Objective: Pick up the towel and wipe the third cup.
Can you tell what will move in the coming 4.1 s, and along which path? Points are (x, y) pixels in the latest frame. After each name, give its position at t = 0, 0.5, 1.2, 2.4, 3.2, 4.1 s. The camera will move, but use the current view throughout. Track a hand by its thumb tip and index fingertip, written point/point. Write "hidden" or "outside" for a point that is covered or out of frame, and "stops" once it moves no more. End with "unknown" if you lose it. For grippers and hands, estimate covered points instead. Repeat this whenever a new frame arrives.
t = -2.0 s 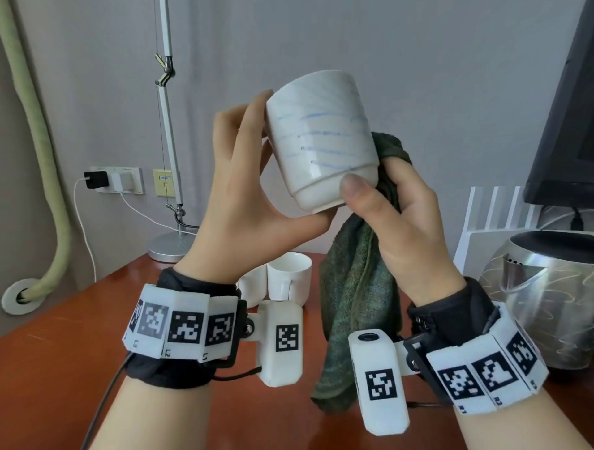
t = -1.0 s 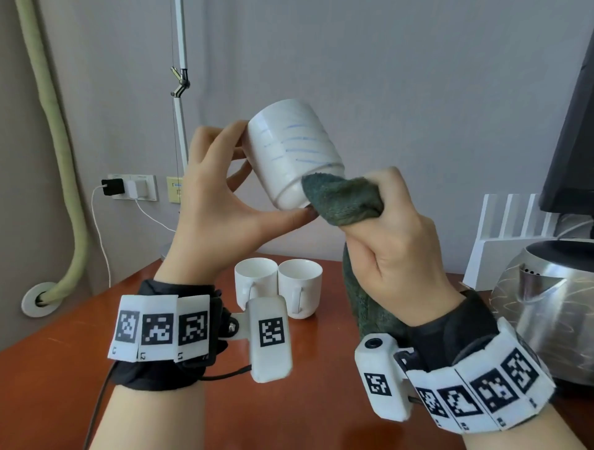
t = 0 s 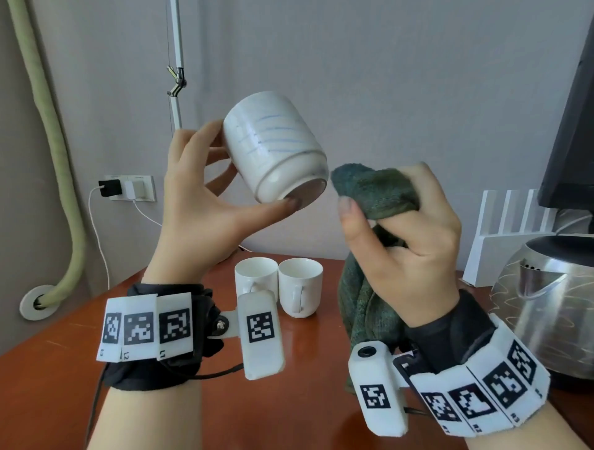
white cup with blue marks: (275, 149) (293, 159) (292, 153) (317, 201) (296, 186) (300, 175)
dark green towel: (369, 260) (359, 271) (368, 270) (370, 281) (376, 262) (379, 274)
left hand: (298, 200)/(245, 126) (313, 205)/(267, 138) (307, 196)/(260, 136) (314, 240)/(304, 170) (307, 221)/(277, 143) (318, 221)/(281, 141)
right hand: (354, 195)/(357, 231) (342, 200)/(350, 235) (350, 196)/(361, 231) (348, 210)/(348, 240) (360, 198)/(366, 230) (351, 208)/(364, 239)

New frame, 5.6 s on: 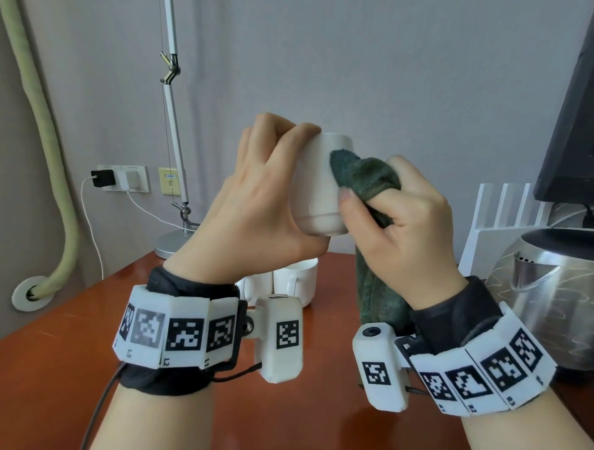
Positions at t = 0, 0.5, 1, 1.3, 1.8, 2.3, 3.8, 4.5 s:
white cup with blue marks: (320, 184) (327, 199) (328, 192) (314, 183) (309, 178) (306, 178) (313, 172) (325, 201)
dark green towel: (374, 269) (373, 273) (375, 271) (374, 279) (379, 268) (378, 270) (378, 272) (382, 285)
left hand: (328, 226)/(316, 135) (336, 241)/(332, 148) (336, 240)/(327, 145) (328, 228)/(310, 136) (323, 226)/(299, 135) (321, 226)/(294, 136) (313, 223)/(292, 122) (319, 251)/(312, 154)
right hand: (351, 187)/(366, 226) (352, 183)/(366, 224) (354, 179)/(366, 221) (343, 200)/(360, 236) (357, 198)/(381, 236) (357, 200)/(372, 237) (328, 257)/(338, 174) (336, 261)/(345, 172)

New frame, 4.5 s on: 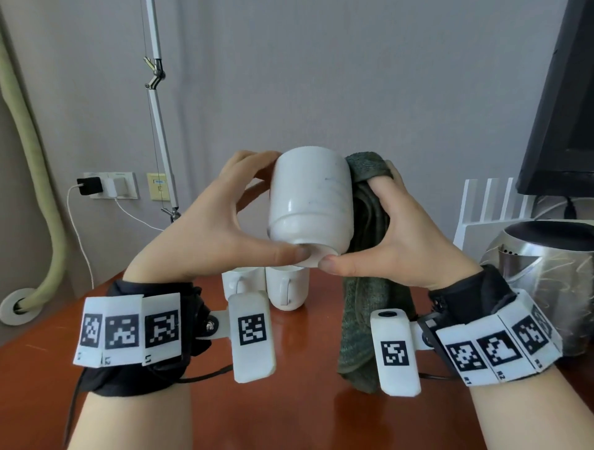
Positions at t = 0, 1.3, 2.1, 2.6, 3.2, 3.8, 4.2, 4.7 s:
white cup with blue marks: (312, 202) (270, 180) (278, 187) (288, 193) (278, 188) (307, 212) (300, 197) (300, 182)
dark green towel: (369, 283) (369, 264) (357, 277) (368, 271) (375, 273) (372, 279) (387, 274) (365, 268)
left hand: (307, 252)/(297, 157) (288, 219)/(258, 131) (305, 234)/(276, 143) (295, 245)/(282, 144) (290, 240)/(272, 143) (309, 263)/(310, 167) (306, 252)/(297, 152) (303, 233)/(283, 131)
right hand: (324, 261)/(330, 173) (328, 211)/(335, 228) (317, 211)/(330, 231) (336, 197)/(349, 225) (336, 209)/(357, 234) (327, 208)/(359, 235) (347, 198)/(375, 230) (335, 237)/(331, 159)

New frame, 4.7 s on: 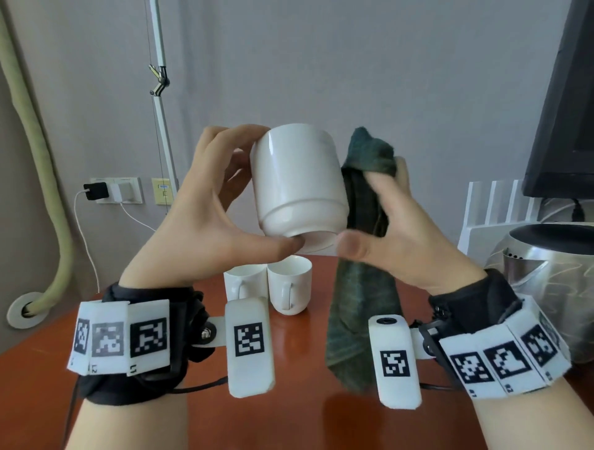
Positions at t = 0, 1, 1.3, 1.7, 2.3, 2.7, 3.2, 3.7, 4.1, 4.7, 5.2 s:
white cup with blue marks: (299, 187) (280, 180) (273, 180) (277, 184) (277, 183) (279, 184) (281, 185) (278, 191) (269, 178) (262, 160) (259, 163)
dark green towel: (365, 274) (368, 279) (352, 318) (350, 319) (332, 356) (334, 366) (330, 322) (338, 284) (353, 236) (355, 277) (358, 285)
left hand: (302, 238)/(281, 137) (278, 230)/(254, 147) (272, 230)/(249, 146) (276, 232)/(254, 148) (275, 233)/(253, 149) (274, 234)/(255, 152) (275, 233)/(258, 152) (274, 236)/(256, 155) (280, 223)/(244, 145) (280, 206)/(232, 131) (283, 208)/(234, 133)
right hand: (333, 242)/(330, 164) (353, 186)/(348, 196) (331, 209)/(336, 240) (336, 219)/(349, 250) (329, 323)/(326, 303) (339, 340)/(356, 329) (334, 253)/(327, 257) (348, 200)/(343, 193) (345, 180)/(362, 126) (339, 209)/(307, 185) (338, 213)/(300, 198)

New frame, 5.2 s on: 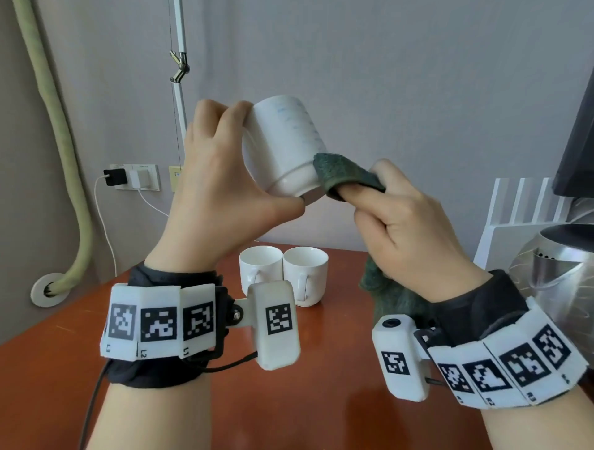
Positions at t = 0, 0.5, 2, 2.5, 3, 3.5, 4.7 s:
white cup with blue marks: (285, 148) (295, 155) (320, 193) (313, 184) (322, 198) (322, 164) (346, 197)
dark green towel: (382, 278) (383, 279) (395, 284) (398, 279) (388, 284) (395, 213) (410, 235)
left hand: (308, 195)/(260, 118) (304, 209)/(272, 119) (319, 244)/(317, 148) (310, 237)/(304, 140) (321, 248)/(318, 150) (321, 221)/(298, 122) (336, 252)/(337, 143)
right hand: (364, 203)/(325, 187) (364, 205)/(322, 196) (372, 211)/(325, 202) (384, 206)/(335, 183) (366, 213)/(318, 200) (343, 235)/(411, 111) (351, 263)/(369, 151)

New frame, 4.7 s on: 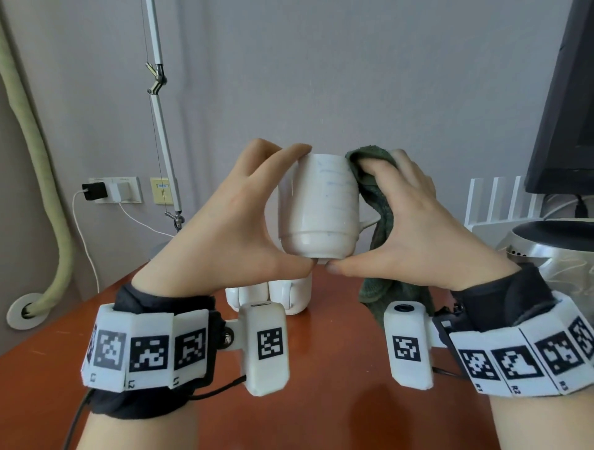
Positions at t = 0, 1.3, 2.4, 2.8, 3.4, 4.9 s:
white cup with blue marks: (319, 206) (275, 168) (273, 162) (290, 170) (284, 167) (300, 188)
dark green towel: (382, 241) (343, 265) (352, 269) (343, 271) (346, 272) (335, 288)
left hand: (312, 260)/(308, 153) (294, 188)/(243, 137) (291, 192)/(242, 125) (318, 214)/(271, 128) (314, 213)/(265, 126) (316, 233)/(284, 149)
right hand: (327, 271)/(341, 160) (341, 211)/(320, 179) (354, 206)/(325, 189) (340, 219)/(304, 221) (348, 211)/(313, 213) (307, 224)/(319, 243)

